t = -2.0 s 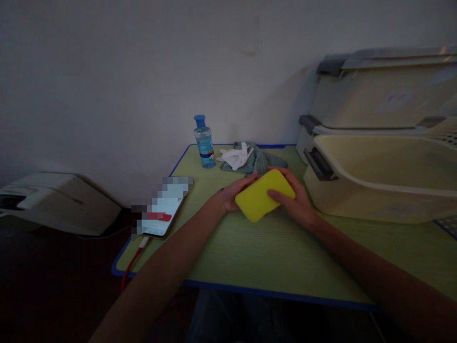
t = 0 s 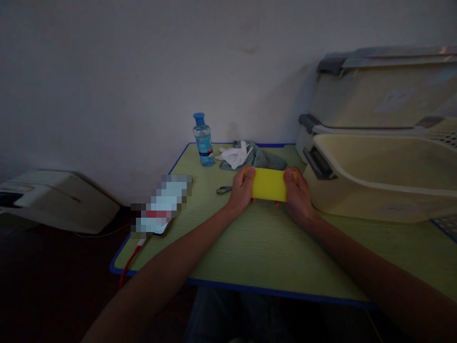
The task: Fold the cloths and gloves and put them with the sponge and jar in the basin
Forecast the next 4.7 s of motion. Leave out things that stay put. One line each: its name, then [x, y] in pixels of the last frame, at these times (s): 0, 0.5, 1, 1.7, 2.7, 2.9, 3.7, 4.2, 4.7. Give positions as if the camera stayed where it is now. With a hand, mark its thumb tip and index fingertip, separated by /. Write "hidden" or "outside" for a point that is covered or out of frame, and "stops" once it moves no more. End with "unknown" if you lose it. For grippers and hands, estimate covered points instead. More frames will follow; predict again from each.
yellow sponge: [270, 185] [269, 184] [269, 183] [271, 181] [274, 191] [269, 184] [276, 193] [272, 173] [287, 183]
left hand: [258, 164]/[256, 177] [256, 162]/[255, 176] [249, 160]/[256, 171] [245, 159]/[256, 166] [251, 165]/[258, 172] [245, 162]/[253, 168] [289, 207]/[287, 182] [278, 183]/[265, 158] [277, 223]/[280, 172]
right hand: [284, 168]/[282, 177] [285, 168]/[281, 177] [288, 168]/[281, 175] [300, 162]/[279, 167] [285, 176]/[269, 174] [283, 181]/[271, 173] [284, 178]/[274, 159] [283, 179]/[274, 166] [293, 170]/[270, 176]

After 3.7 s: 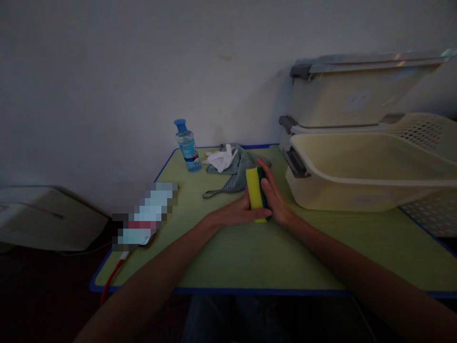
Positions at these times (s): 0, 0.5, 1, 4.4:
yellow sponge: [256, 193] [251, 175] [263, 187] [366, 177]
left hand: [270, 206]/[269, 182] [259, 184]/[248, 160] [262, 222]/[262, 173] [362, 160]/[353, 155]
right hand: [263, 179]/[255, 160] [264, 179]/[257, 167] [274, 169]/[253, 176] [262, 186]/[250, 187]

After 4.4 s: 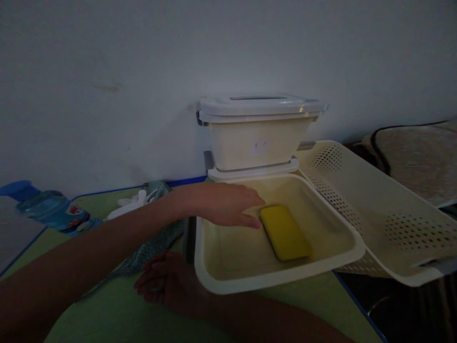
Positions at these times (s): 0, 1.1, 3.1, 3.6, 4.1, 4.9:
gray-green cloth with loop: [154, 238] [154, 238] [96, 291] [93, 296] [107, 303] [135, 288]
left hand: [261, 224]/[261, 207] [155, 242]/[167, 225] unknown
right hand: [157, 266]/[145, 267] [148, 265]/[145, 267] [131, 303]/[140, 279] [120, 287]/[130, 266] [123, 247]/[128, 234] [146, 274]/[123, 274]

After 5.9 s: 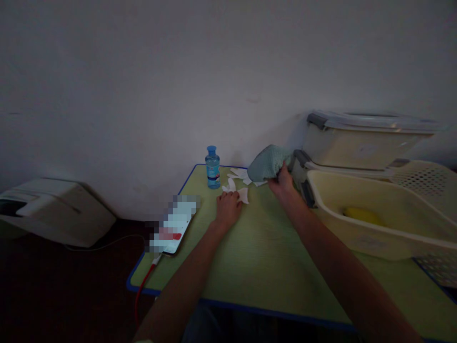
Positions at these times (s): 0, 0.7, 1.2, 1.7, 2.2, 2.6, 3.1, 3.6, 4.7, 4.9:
white glove: [236, 192] [236, 192] [240, 185] [257, 200] [254, 212] [252, 216] [254, 216] [253, 212] [249, 211] [249, 211]
white glove: [244, 175] [249, 179] [265, 196] [271, 201] [271, 201] [271, 201] [271, 201] [271, 201] [268, 197] [271, 198]
left hand: [240, 201]/[239, 198] [238, 200]/[241, 198] [236, 188]/[241, 187] [252, 206]/[257, 197] unknown
right hand: [278, 157]/[266, 158] [248, 190]/[246, 186] [262, 213]/[260, 205] [264, 215]/[262, 194] [267, 217]/[253, 211] [269, 218]/[252, 213] [271, 213]/[262, 216] [273, 217]/[262, 219] [273, 214]/[265, 206] [277, 215]/[267, 202]

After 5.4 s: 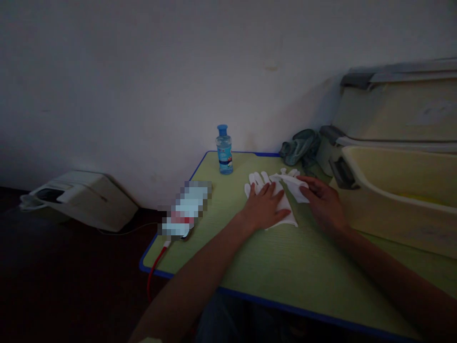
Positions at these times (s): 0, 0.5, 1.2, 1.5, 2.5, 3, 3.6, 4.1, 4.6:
white glove: [294, 186] [274, 186] [275, 186] [272, 187] [272, 200] stops
right hand: [297, 186]/[294, 178] [286, 201]/[276, 198] [287, 201]/[280, 202] [287, 204]/[276, 204] [284, 216]/[276, 217] [284, 223]/[277, 224] [288, 225]/[277, 221] [283, 218]/[281, 221] [283, 219]/[279, 222]

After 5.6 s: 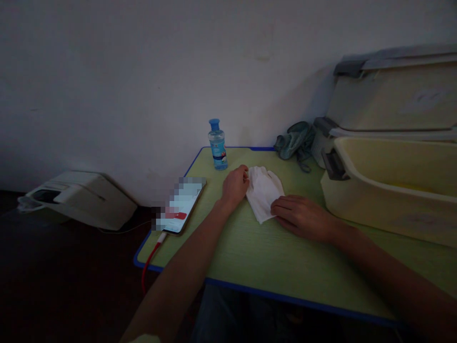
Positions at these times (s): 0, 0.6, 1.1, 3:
left hand: [246, 180]/[250, 173] [243, 177]/[251, 172] [273, 180]/[273, 188] [255, 174]/[263, 179]
right hand: [275, 214]/[273, 217] [277, 214]/[273, 216] [286, 202]/[281, 199] [278, 195]/[277, 199]

